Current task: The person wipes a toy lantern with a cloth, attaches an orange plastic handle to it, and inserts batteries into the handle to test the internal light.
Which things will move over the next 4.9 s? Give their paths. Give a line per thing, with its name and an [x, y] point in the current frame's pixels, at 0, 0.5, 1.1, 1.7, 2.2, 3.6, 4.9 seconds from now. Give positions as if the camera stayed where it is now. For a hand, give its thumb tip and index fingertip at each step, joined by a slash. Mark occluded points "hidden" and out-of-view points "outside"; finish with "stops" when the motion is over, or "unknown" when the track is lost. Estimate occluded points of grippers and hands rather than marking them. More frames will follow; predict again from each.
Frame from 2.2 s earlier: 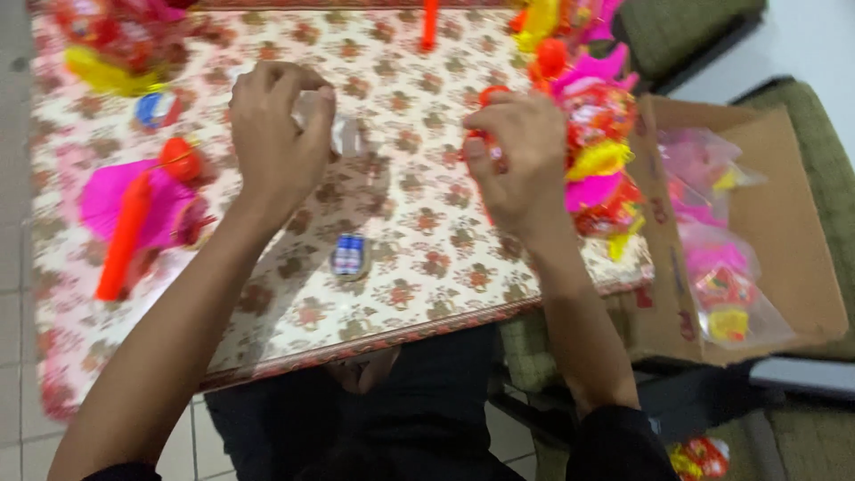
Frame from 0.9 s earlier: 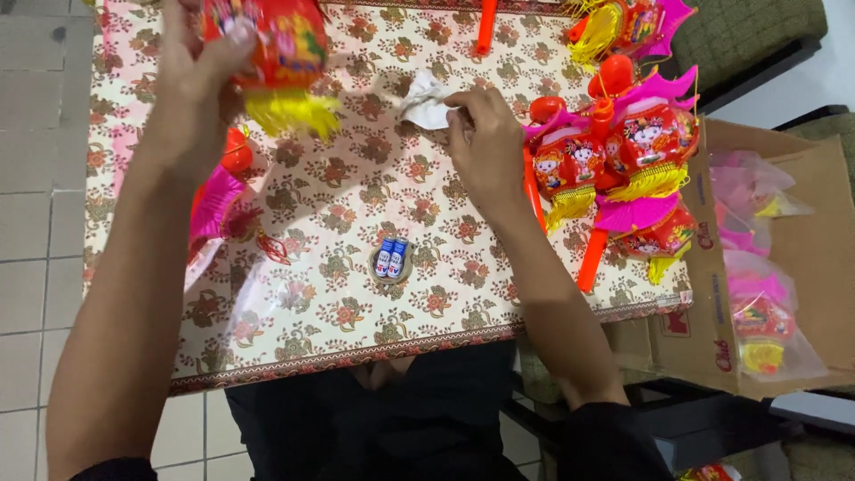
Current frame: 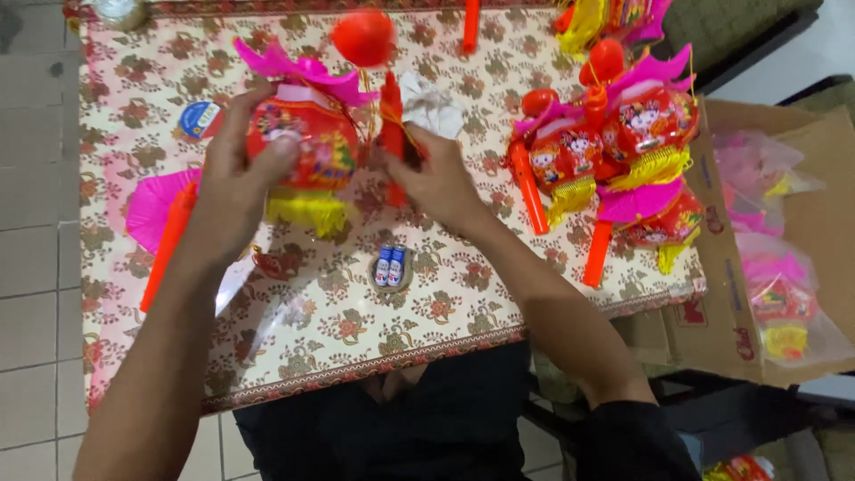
red toy lantern with pink roof and yellow fringe: [305, 140] [304, 154] [347, 244] stops
orange plastic handle tube: [393, 150] [401, 150] [411, 203] [408, 201] [441, 155] [426, 146] [421, 150]
orange handle cap: [390, 91] [369, 111] [376, 202] [365, 195] [378, 142] [362, 131] [368, 134]
left hand: [290, 135]/[281, 88] [329, 150]/[273, 128] [390, 185]/[378, 186] [371, 196]/[352, 184] [386, 172]/[338, 84] [367, 145]/[365, 125] [378, 150]/[379, 125]
right hand: [372, 154]/[379, 154] [399, 164]/[388, 153] [412, 198]/[435, 225] [391, 214]/[385, 187] [430, 157]/[439, 140] [415, 148]/[412, 106] [411, 151]/[403, 144]

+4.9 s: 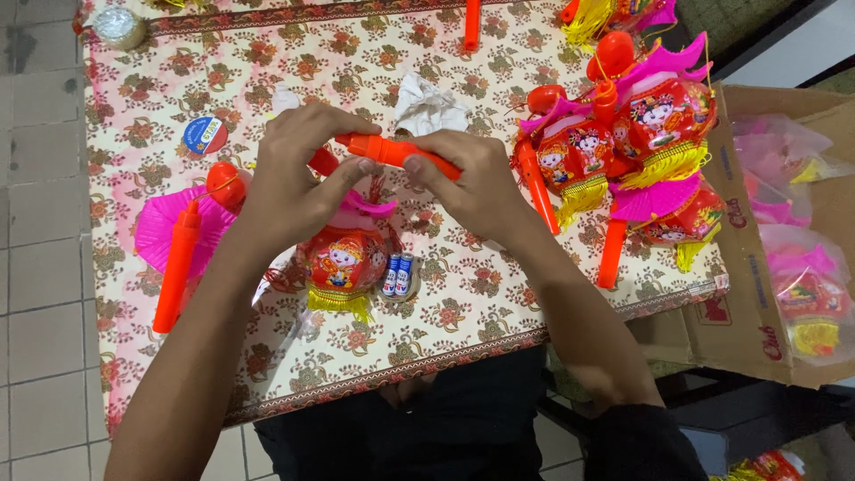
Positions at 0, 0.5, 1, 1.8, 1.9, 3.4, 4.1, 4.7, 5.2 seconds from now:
orange plastic handle tube: [417, 158] [412, 158] [422, 146] [402, 162] [402, 167] [383, 184] [381, 188] [385, 212] [354, 201]
orange handle cap: [361, 144] [357, 143] [348, 138] [324, 105] [278, 201] stops
blue and white AA battery: [403, 275] [403, 275] [403, 275] [403, 275] [403, 275] [441, 207] [432, 211] hidden hidden
left hand: [373, 159]/[373, 134] [375, 156]/[373, 130] [344, 122]/[352, 149] [315, 109]/[315, 90] [386, 160]/[377, 119] [411, 199]/[420, 164] [413, 194]/[421, 167] [402, 204]/[417, 182] [371, 217]/[375, 163]
right hand: [407, 160]/[400, 152] [397, 171]/[399, 146] [434, 146]/[432, 133] [391, 187]/[398, 153] [389, 196]/[397, 157] [447, 229]/[463, 212] [420, 215]/[452, 221] [433, 227]/[421, 224] [372, 259]/[409, 257]

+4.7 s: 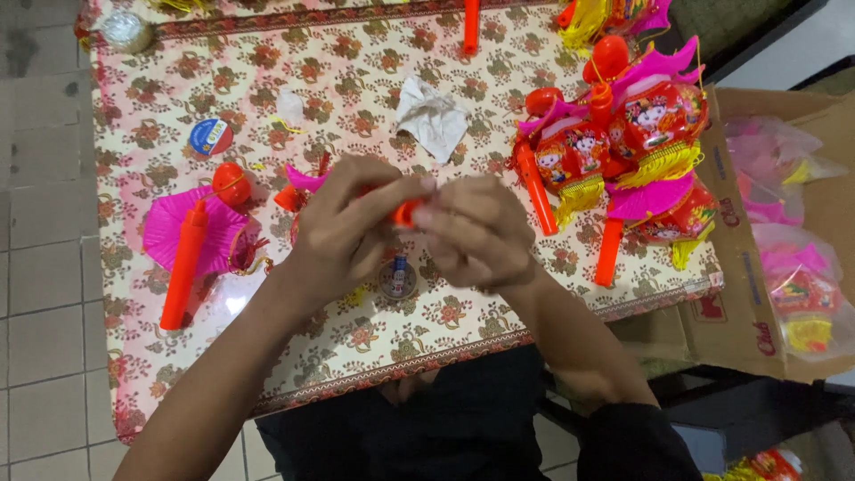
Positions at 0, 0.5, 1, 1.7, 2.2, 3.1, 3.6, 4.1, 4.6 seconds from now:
orange plastic handle tube: [390, 207] [361, 195] [379, 176] [376, 172] [278, 141] [274, 131] [358, 185] [374, 180] [332, 162]
orange handle cap: [286, 199] [286, 199] [286, 199] [286, 199] [286, 199] [286, 199] [319, 179] [361, 155] [403, 129]
blue and white AA battery: [398, 275] [398, 275] [452, 136] [393, 152] hidden hidden hidden hidden hidden
left hand: [406, 199]/[421, 178] [377, 211]/[380, 159] [403, 176]/[403, 145] [389, 173]/[394, 136] [279, 132]/[291, 118] [286, 126]/[264, 59] [362, 195]/[392, 172] [412, 243]/[382, 165] [357, 149]/[349, 146]
right hand: [436, 222]/[425, 218] [376, 255]/[411, 253] [469, 122]/[469, 111] [430, 187]/[410, 157] [413, 188]/[413, 199] [350, 154]/[333, 148] [393, 169]/[376, 151] [391, 190]/[377, 184] [407, 145]/[393, 125]

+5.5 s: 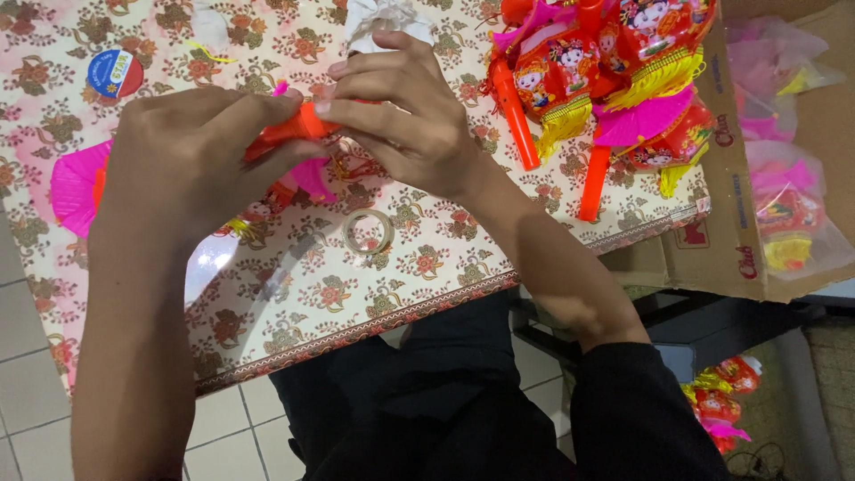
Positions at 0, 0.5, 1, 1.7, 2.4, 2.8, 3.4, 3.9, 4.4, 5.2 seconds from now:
red toy lantern with pink roof and yellow fringe: [283, 190] [283, 190] [283, 190] [283, 190] [283, 190] [283, 190] [283, 190] [283, 190] [283, 190] [320, 170]
orange plastic handle tube: [274, 134] [289, 145] [337, 169] [378, 238] [365, 240] [369, 239] [353, 222] [344, 230] [306, 221] [200, 188]
orange handle cap: [318, 119] [331, 132] [386, 156] [415, 240] [405, 243] [409, 237] [383, 219] [359, 233] [306, 226] [155, 141]
left hand: [325, 146]/[288, 119] [324, 141]/[297, 128] [372, 188]/[349, 138] [406, 253]/[380, 200] [376, 266]/[347, 227] [376, 264]/[353, 225] [346, 238]/[342, 197] [348, 230]/[324, 212] [273, 211]/[273, 253] [220, 201]/[190, 160]
right hand: [331, 121]/[323, 106] [341, 143]/[333, 109] [384, 168]/[385, 134] [430, 243]/[426, 222] [416, 243]/[424, 225] [418, 238]/[421, 215] [388, 218]/[398, 195] [382, 199]/[395, 204] [337, 192]/[354, 191] [396, 114]/[377, 75]

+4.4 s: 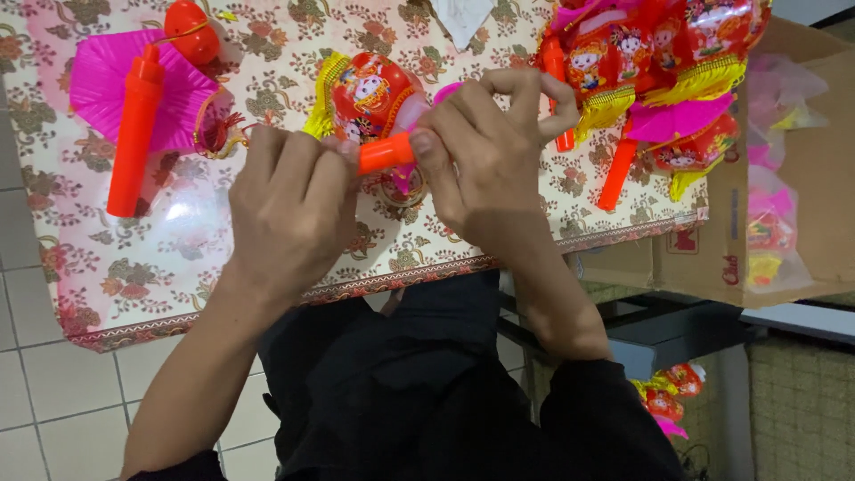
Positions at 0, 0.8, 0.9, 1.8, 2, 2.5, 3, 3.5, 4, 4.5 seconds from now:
red toy lantern with pink roof and yellow fringe: [377, 98] [373, 113] [376, 100] [391, 83] [419, 73] [433, 68] [435, 71] [435, 72] [437, 67] [450, 66]
orange plastic handle tube: [374, 155] [277, 97] [284, 90] [325, 19] [331, 3] [330, 22] [344, 23] [348, 20] [343, 21] [320, 45]
orange handle cap: [415, 146] [279, 28] [282, 17] outside outside outside outside outside outside [368, 34]
crumpled white cloth: [462, 19] [462, 19] outside hidden hidden [481, 130] [481, 131] [481, 131] [483, 128] [517, 102]
left hand: [343, 138]/[329, 184] [297, 114]/[269, 65] [299, 109]/[280, 55] outside outside [338, 1]/[336, 10] [349, 14]/[332, 37] [347, 16]/[334, 38] [355, 27]/[343, 29] [331, 41]/[312, 35]
right hand: [426, 125]/[423, 135] [461, 70]/[452, 25] [441, 37]/outside [410, 139]/[433, 39] [443, 101]/[446, 53] [472, 86]/[442, 37] [477, 89]/[466, 2] [473, 93]/[462, 4] [458, 84]/[485, 82] [484, 72]/[468, 8]

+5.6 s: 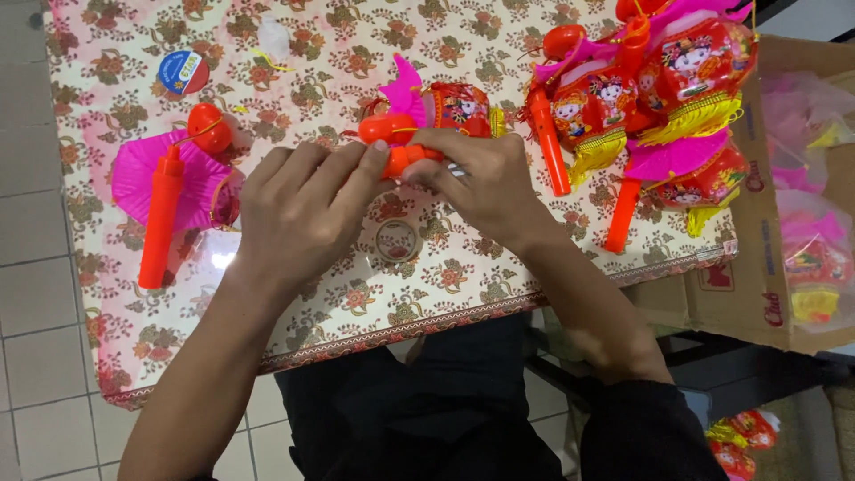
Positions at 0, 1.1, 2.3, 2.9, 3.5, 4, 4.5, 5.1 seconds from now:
orange plastic handle tube: [390, 162] [369, 184] [368, 188] [359, 191] [360, 190] [379, 191] stops
orange handle cap: [419, 156] [398, 179] [399, 182] [393, 178] [399, 176] [396, 181] [393, 177] [396, 156]
left hand: [395, 162]/[381, 150] [362, 165]/[361, 179] [367, 168]/[357, 195] [381, 221]/[355, 172] [393, 235]/[355, 173] [384, 199]/[368, 175] [373, 181]/[383, 180] [406, 195]/[378, 170]
right hand: [409, 178]/[406, 141] [384, 186]/[396, 162] [400, 179]/[399, 162] [400, 169]/[394, 159] [402, 173]/[400, 155] [409, 162]/[394, 161] [415, 162]/[393, 155] [381, 175]/[400, 168]

